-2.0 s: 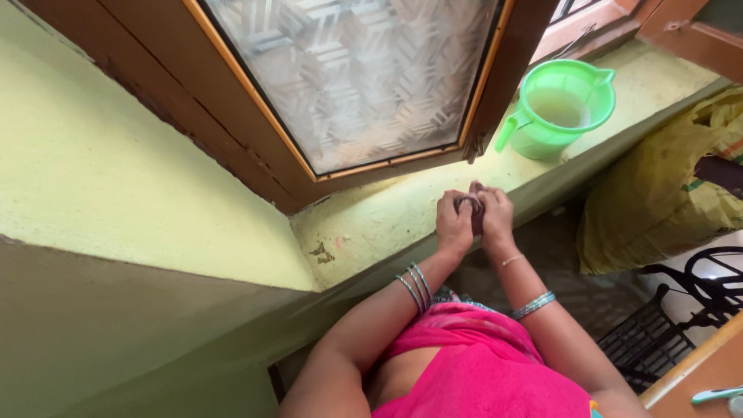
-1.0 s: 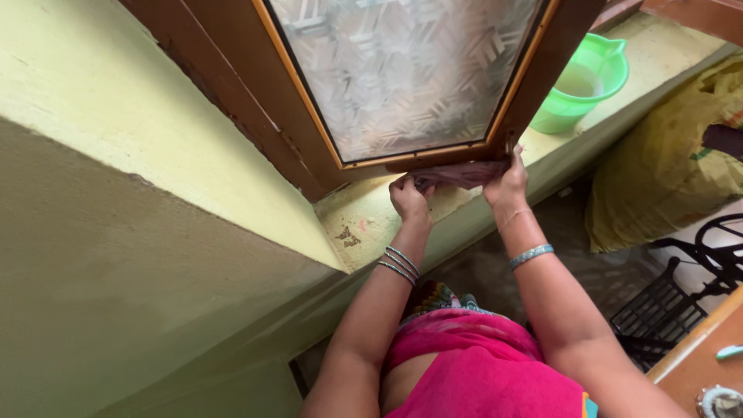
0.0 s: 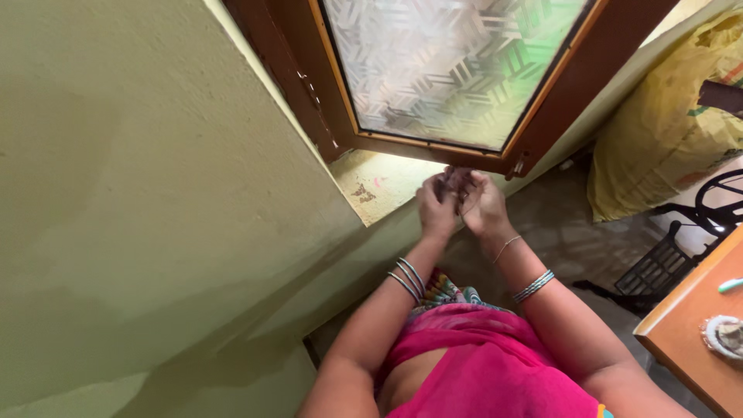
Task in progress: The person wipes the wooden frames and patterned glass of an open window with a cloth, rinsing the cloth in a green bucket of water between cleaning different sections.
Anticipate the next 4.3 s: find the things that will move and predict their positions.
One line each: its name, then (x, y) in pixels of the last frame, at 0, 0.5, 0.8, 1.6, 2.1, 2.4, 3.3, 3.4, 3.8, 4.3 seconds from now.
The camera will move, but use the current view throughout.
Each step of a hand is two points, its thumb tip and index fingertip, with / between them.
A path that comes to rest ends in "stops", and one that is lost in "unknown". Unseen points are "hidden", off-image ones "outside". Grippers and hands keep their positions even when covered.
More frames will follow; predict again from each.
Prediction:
mauve cleaning cloth: (455, 183) (380, 147) (470, 167) (648, 21) (564, 164) (519, 195) (482, 256) (466, 270) (427, 296) (442, 244)
wooden window shutter with patterned glass: (453, 70) (425, 55) (425, 49) (388, 79) (388, 89) (393, 87) (324, 99) (298, 105) (241, 131) (229, 135)
left hand: (453, 191)/(441, 178) (376, 145)/(363, 146) (474, 165)/(447, 157) (510, 165)/(502, 160) (526, 166)/(520, 159) (526, 165)/(518, 161) (437, 258)/(440, 253) (410, 266)/(416, 262) (348, 288)/(356, 281) (374, 296)/(378, 296)
right hand: (476, 173)/(463, 170) (528, 181)/(534, 165) (533, 174)/(537, 153) (678, 19)/(668, 1) (572, 161)/(572, 148) (527, 186)/(521, 177) (488, 240)/(476, 243) (471, 254)/(461, 257) (432, 283)/(418, 280) (447, 230)/(437, 230)

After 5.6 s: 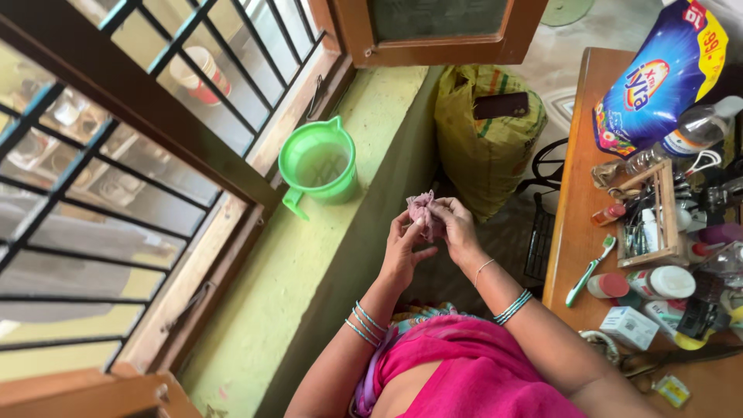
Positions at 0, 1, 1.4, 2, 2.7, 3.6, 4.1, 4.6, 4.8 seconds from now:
mauve cleaning cloth: (424, 216) (497, 73) (499, 64) (540, 56) (532, 90) (440, 184) (380, 193) (360, 198) (372, 195)
wooden window shutter with patterned glass: (439, 26) (439, 26) outside outside (463, 22) (402, 70) (334, 76) (302, 72) (309, 64)
left hand: (418, 221)/(414, 211) (433, 136)/(439, 130) (433, 102)/(439, 99) (429, 100)/(429, 92) (354, 163)/(342, 150) (319, 236)/(303, 210) (317, 237)/(304, 230) (298, 246)/(302, 249) (314, 241)/(302, 224)
right hand: (437, 202)/(436, 204) (497, 77)/(516, 66) (490, 75)/(502, 62) (546, 56)/(548, 42) (516, 86)/(533, 74) (418, 189)/(441, 169) (365, 205)/(380, 186) (347, 213)/(360, 190) (366, 208)/(372, 187)

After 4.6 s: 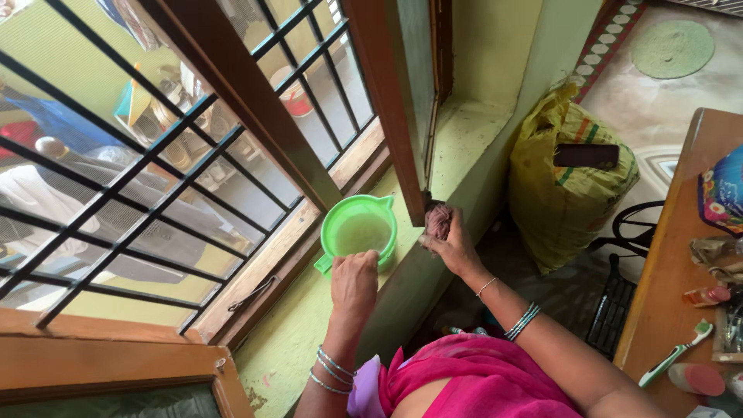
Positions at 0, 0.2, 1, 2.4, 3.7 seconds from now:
mauve cleaning cloth: (438, 222) (450, 221) (415, 80) outside outside
wooden window shutter with patterned glass: (401, 93) (407, 86) (373, 10) outside outside
left hand: (372, 261)/(375, 264) (390, 260)/(380, 241) (407, 117)/(352, 88) (379, 135)/(337, 122) (387, 132)/(344, 116)
right hand: (423, 235)/(438, 213) (442, 232)/(450, 212) (423, 104)/(422, 60) outside outside

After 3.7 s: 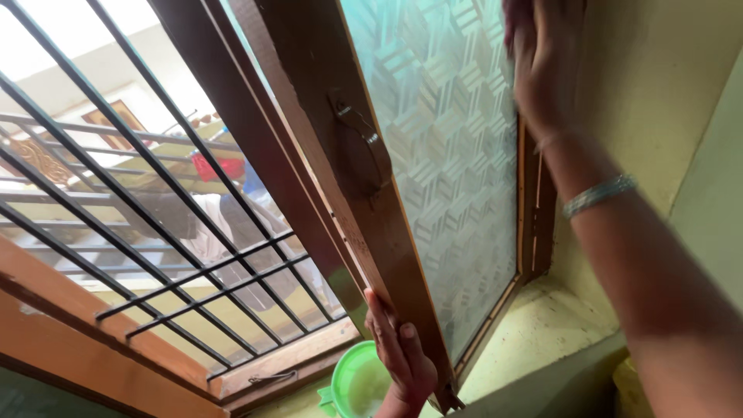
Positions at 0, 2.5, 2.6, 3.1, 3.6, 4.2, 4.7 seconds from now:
mauve cleaning cloth: (515, 23) hidden (564, 148) (532, 296) (539, 185) (533, 281) (557, 213)
wooden window shutter with patterned glass: (424, 163) (426, 201) (426, 208) (434, 214) (423, 233) (424, 231) (423, 242)
left hand: (401, 325)/(368, 294) (399, 335)/(362, 308) (405, 337)/(364, 307) (538, 388)/(543, 356) (524, 367)/(515, 322) (533, 375)/(514, 325) (530, 381)/(512, 330)
right hand: (528, 49)/(528, 27) (576, 131)/(576, 111) (567, 159)/(567, 138) (538, 293)/(540, 277) (553, 177)/(557, 170) (534, 291)/(535, 277) (561, 233)/(568, 208)

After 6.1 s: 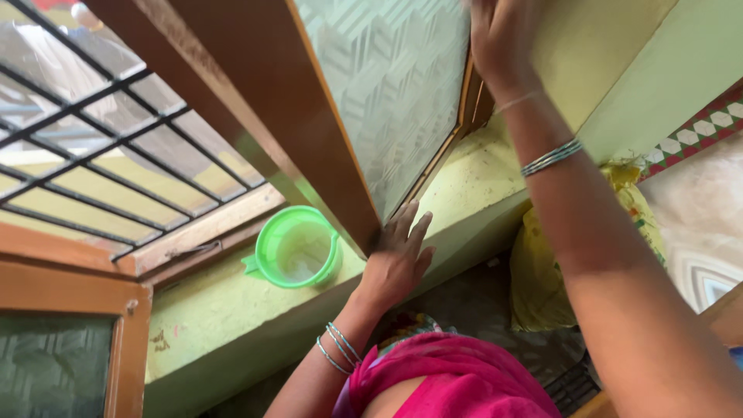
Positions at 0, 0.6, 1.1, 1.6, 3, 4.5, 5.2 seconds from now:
mauve cleaning cloth: hidden (449, 145) (407, 219) (484, 262) hidden (293, 72) (395, 246)
wooden window shutter with patterned glass: (371, 99) (401, 115) (404, 136) (410, 151) (420, 80) outside (456, 111)
left hand: (432, 251)/(427, 216) (413, 269)/(423, 246) (406, 267)/(416, 243) (453, 267)/(441, 230) (383, 243)/(326, 202) (303, 231)/(307, 187) (298, 228)/(311, 189)

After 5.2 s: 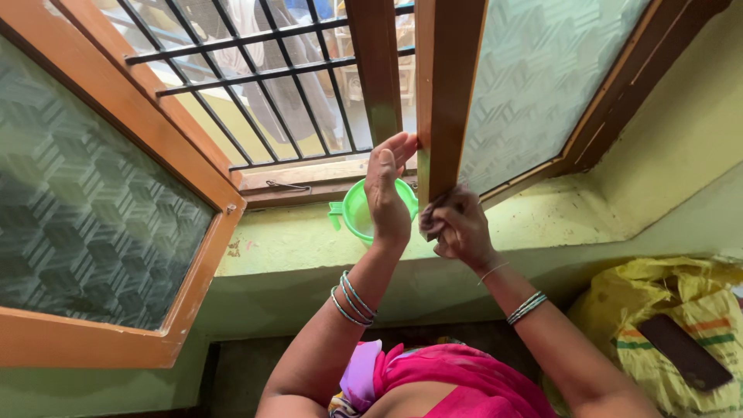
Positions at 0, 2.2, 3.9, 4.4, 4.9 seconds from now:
mauve cleaning cloth: (441, 214) hidden (568, 209) (460, 224) (509, 218)
wooden window shutter with patterned glass: (534, 87) hidden (498, 179) (518, 156) (525, 134)
left hand: (384, 153)/(403, 135) (407, 210)/(402, 193) (434, 237)/(416, 193) (436, 239)/(416, 190) (438, 235)/(413, 185)

